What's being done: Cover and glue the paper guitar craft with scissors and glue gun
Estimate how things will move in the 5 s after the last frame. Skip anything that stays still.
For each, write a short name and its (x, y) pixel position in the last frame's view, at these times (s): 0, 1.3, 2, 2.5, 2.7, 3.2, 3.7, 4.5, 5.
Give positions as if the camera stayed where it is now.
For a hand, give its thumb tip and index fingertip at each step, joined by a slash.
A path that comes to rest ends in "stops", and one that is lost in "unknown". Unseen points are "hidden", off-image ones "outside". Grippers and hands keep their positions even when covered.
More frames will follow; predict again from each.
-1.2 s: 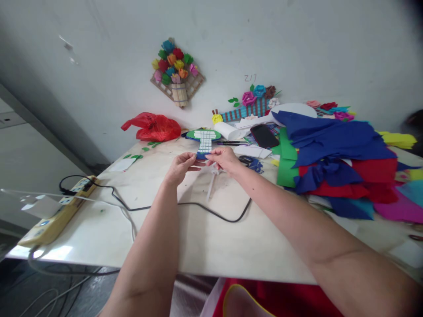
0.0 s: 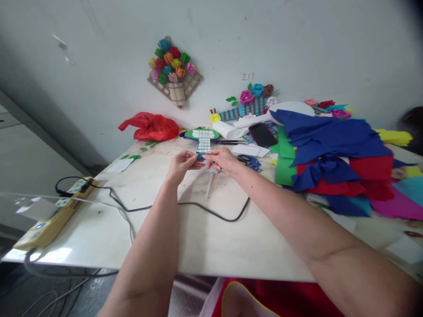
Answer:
right hand: (203, 156)/(201, 157) (204, 156)/(201, 157) (204, 158)/(204, 155) (206, 160)/(206, 153) (206, 161)/(209, 150) (206, 162)/(209, 151) (206, 163)/(207, 152) (208, 159)/(206, 162) (205, 162)/(204, 163)

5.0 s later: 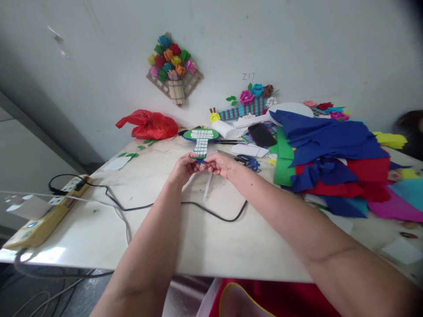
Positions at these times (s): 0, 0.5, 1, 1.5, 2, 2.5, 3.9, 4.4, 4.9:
black-handled scissors: (242, 159) (242, 159) (242, 159) (242, 159) (237, 158) (234, 157) (229, 157) stops
left hand: (196, 161)/(198, 157) (198, 162)/(197, 159) (198, 163)/(198, 159) (197, 163)/(201, 158) (196, 162)/(201, 158) (198, 162)/(200, 158) (197, 163)/(201, 153) (203, 164)/(202, 154) (204, 162)/(203, 154)
right hand: (204, 161)/(203, 163) (204, 161)/(202, 164) (203, 163)/(202, 166) (204, 163)/(204, 164) (215, 159)/(216, 162) (239, 159)/(236, 153) (233, 161)/(225, 158) stops

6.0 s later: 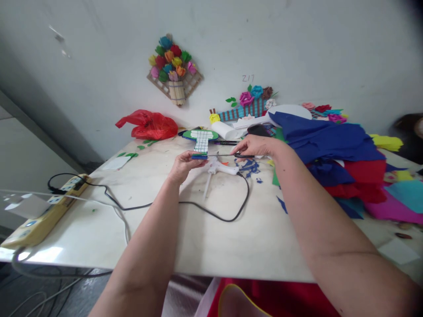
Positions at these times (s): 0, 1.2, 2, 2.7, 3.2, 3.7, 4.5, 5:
black-handled scissors: (235, 155) (237, 149) (236, 156) (227, 158) (224, 156) (223, 157) stops
left hand: (202, 161)/(202, 154) (198, 159)/(196, 154) (197, 157)/(196, 154) (188, 156)/(188, 155) stops
right hand: (238, 161)/(231, 156) (238, 154)/(235, 150) (234, 161)/(229, 158) (228, 164)/(221, 160) (227, 161)/(219, 158) (226, 162)/(219, 159) (225, 164)/(218, 160) (223, 167)/(218, 161)

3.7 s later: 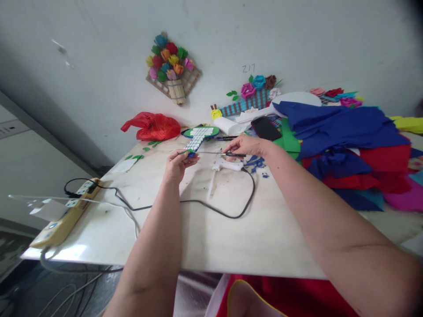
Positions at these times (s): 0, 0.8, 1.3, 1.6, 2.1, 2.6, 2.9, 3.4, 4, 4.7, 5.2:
green paper guitar: (198, 138) (197, 138) (198, 138) (198, 138) (200, 139) (204, 138) (205, 139) (206, 139) (199, 129) (166, 131) (144, 132)
black-handled scissors: (223, 153) (222, 155) (223, 156) (223, 156) (241, 146) (247, 156) stops
left hand: (188, 154)/(189, 153) (189, 154)/(188, 153) (188, 154)/(189, 154) (189, 154)/(191, 155) (194, 158)/(194, 147) (203, 159)/(188, 148) (207, 161)/(208, 157) (200, 154)/(208, 157) (203, 156)/(207, 153) (179, 144)/(195, 143) (179, 144)/(184, 136)
right hand: (229, 159)/(221, 156) (228, 160)/(221, 157) (226, 164)/(221, 158) (228, 162)/(221, 156) (244, 152)/(243, 148) (242, 148)/(241, 146) (208, 153)/(213, 162) (207, 157)/(208, 161) (205, 156)/(206, 161) (197, 163)/(200, 168) (196, 159)/(201, 164)

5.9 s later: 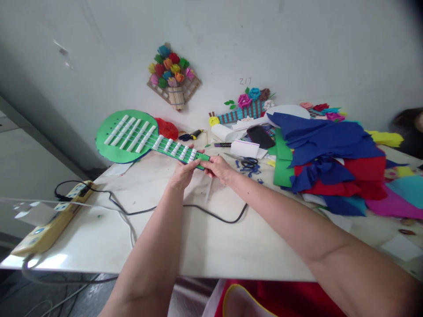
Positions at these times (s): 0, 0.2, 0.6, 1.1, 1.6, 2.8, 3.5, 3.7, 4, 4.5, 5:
green paper guitar: (145, 141) (143, 144) (142, 149) (143, 152) (141, 153) (142, 154) (144, 149) (147, 146) (143, 144) stops
right hand: (198, 162)/(204, 167) (200, 157)/(204, 166) (199, 165)/(201, 167) (199, 164)/(200, 167) (199, 162)/(197, 167) (200, 162)/(200, 166) (205, 153)/(204, 159) (206, 153)/(207, 159) (207, 155)/(208, 159) (206, 156)/(204, 155) (208, 157)/(203, 156)

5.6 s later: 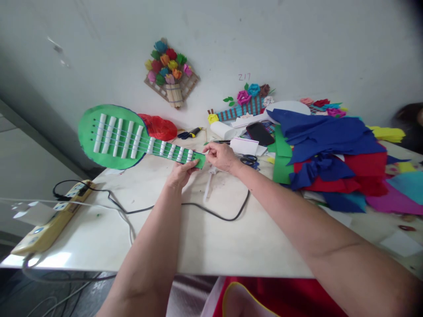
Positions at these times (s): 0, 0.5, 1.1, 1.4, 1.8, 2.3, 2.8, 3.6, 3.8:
green paper guitar: (136, 144) (134, 147) (134, 149) (128, 158) (132, 160) (134, 160) stops
white hot glue gun: (213, 170) (213, 170) (215, 166) (222, 152) (218, 140) (216, 141) (214, 141) (211, 144) (209, 145)
right hand: (208, 156)/(203, 154) (226, 161)/(223, 155) (222, 174)/(221, 166) (226, 158)/(228, 153) (222, 145)/(225, 152) (218, 146)/(223, 154) (217, 147)/(222, 154) (214, 148)/(221, 156) (212, 149)/(219, 157)

